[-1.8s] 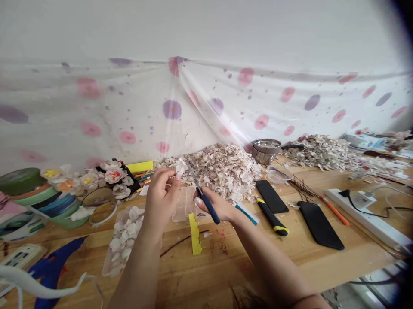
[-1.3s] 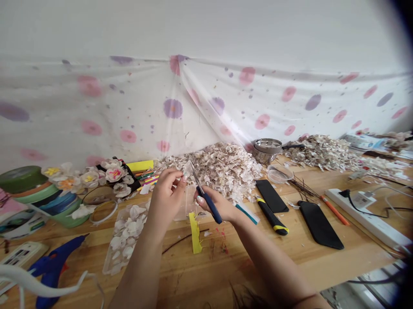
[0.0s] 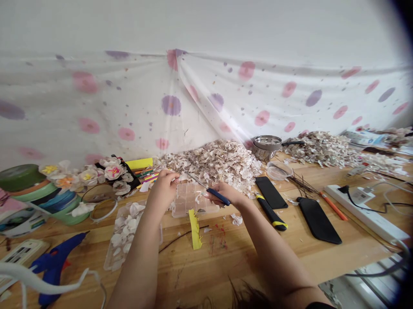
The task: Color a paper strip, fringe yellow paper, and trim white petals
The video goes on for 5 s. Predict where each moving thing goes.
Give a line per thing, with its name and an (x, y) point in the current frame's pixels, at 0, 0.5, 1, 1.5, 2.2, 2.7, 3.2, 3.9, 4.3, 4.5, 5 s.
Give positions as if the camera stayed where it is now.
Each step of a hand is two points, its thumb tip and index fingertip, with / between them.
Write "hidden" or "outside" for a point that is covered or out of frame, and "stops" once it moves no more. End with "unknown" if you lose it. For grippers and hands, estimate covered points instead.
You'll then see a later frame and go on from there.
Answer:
blue-handled scissors: (208, 189) (209, 181) (220, 178) (212, 182) (199, 190) (200, 190) (205, 189) (211, 189) (214, 190) (214, 190) (209, 178)
white petal: (181, 176) (198, 192) (204, 181) (183, 170) (185, 170) (183, 170) (183, 172) (184, 173) (186, 175) (185, 177) (194, 178)
left hand: (178, 178)/(181, 179) (195, 191)/(196, 196) (205, 183)/(205, 187) (183, 173)/(184, 176) (183, 175)/(185, 176) (182, 174)/(184, 176) (182, 175)/(183, 179) (184, 175)/(184, 181) (185, 176)/(185, 184) (186, 177)/(184, 186) (194, 175)/(195, 179)
right hand: (203, 196)/(213, 202) (199, 195)/(205, 194) (205, 184)/(210, 187) unknown

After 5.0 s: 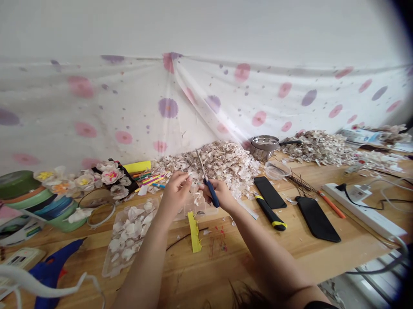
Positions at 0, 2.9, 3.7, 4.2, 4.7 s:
blue-handled scissors: (206, 179) (225, 170) (227, 169) (244, 160) (265, 156)
left hand: (192, 177)/(193, 181) (140, 216)/(134, 219) (147, 226)/(144, 227) (135, 230)/(142, 224) (178, 198)/(179, 198)
right hand: (199, 186)/(207, 194) (212, 176)/(221, 190) (214, 174)/(222, 187) (230, 163)/(233, 174) (250, 157)/(249, 166)

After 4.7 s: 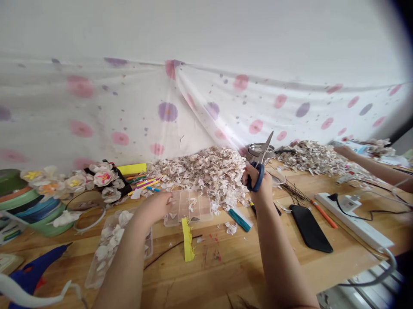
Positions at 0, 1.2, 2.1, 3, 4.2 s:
blue-handled scissors: (261, 164) (246, 162) (258, 159) (230, 167) (231, 166)
white petal: hidden (191, 174) (198, 178) (218, 169) (188, 166)
left hand: (172, 203)/(174, 203) (193, 174)/(191, 173) (200, 178)/(199, 176) (214, 172)/(217, 168) (185, 165)/(184, 164)
right hand: (246, 164)/(245, 173) (234, 165)/(234, 172) (246, 159)/(245, 169) (219, 170)/(221, 176) (221, 172)/(224, 175)

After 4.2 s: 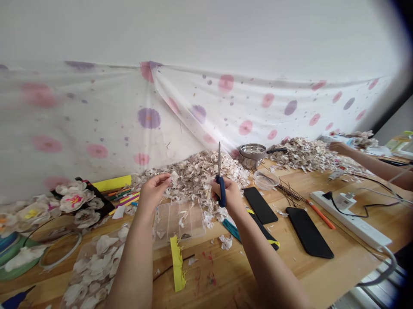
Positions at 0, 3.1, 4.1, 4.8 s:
blue-handled scissors: (220, 176) (208, 185) (205, 188) (205, 188)
left hand: (170, 178)/(169, 175) (144, 224)/(145, 223) (160, 220)/(156, 217) (166, 230)/(163, 225)
right hand: (209, 184)/(212, 186) (194, 193)/(202, 203) (192, 198)/(199, 204) (192, 200)/(198, 206)

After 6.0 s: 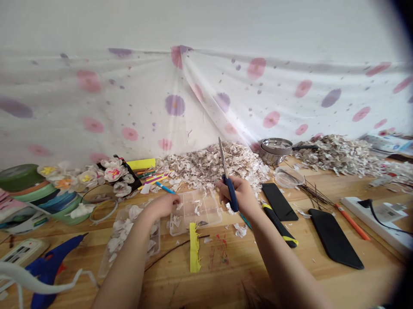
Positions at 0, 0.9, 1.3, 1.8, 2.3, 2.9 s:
blue-handled scissors: (226, 176) (211, 184) stops
white petal: (179, 203) (198, 195) stops
left hand: (180, 205)/(180, 208) (198, 196)/(199, 192) (201, 195)/(198, 193) (201, 196)/(201, 196) (202, 198)/(202, 194) (204, 195)/(203, 191)
right hand: (215, 185)/(220, 192) (200, 195)/(205, 198) (203, 196)/(207, 199) (204, 196)/(207, 198) (200, 197)/(208, 200) (204, 200)/(207, 201)

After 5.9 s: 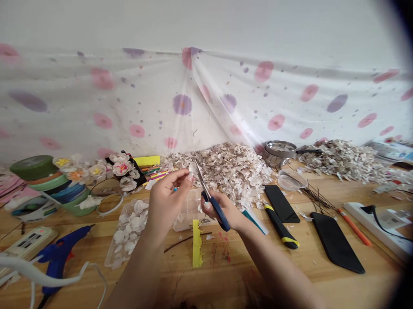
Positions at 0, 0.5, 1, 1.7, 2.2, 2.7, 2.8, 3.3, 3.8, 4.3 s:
blue-handled scissors: (207, 193) (208, 193) (213, 193) (219, 195) (220, 195) (220, 192) (218, 185) (220, 182) (228, 180) (222, 182)
white petal: (193, 171) (190, 172) (191, 172) (192, 178) (192, 182) (194, 185) (199, 191) (209, 193) (212, 189) (205, 194)
left hand: (192, 175)/(190, 171) (190, 176)/(188, 172) (190, 177)/(188, 174) (191, 182)/(190, 181) (189, 185)/(190, 187) (191, 187)/(191, 191) (195, 192)/(195, 196) (210, 197)/(208, 201) (215, 191)/(210, 200) (205, 195)/(202, 202)
right hand: (203, 205)/(206, 209) (204, 205)/(209, 209) (208, 207)/(220, 209) (217, 205)/(230, 210) (217, 206)/(231, 210) (215, 200)/(228, 206) (212, 196)/(223, 203) (210, 193)/(215, 197) (213, 185)/(219, 192) (209, 189)/(216, 200)

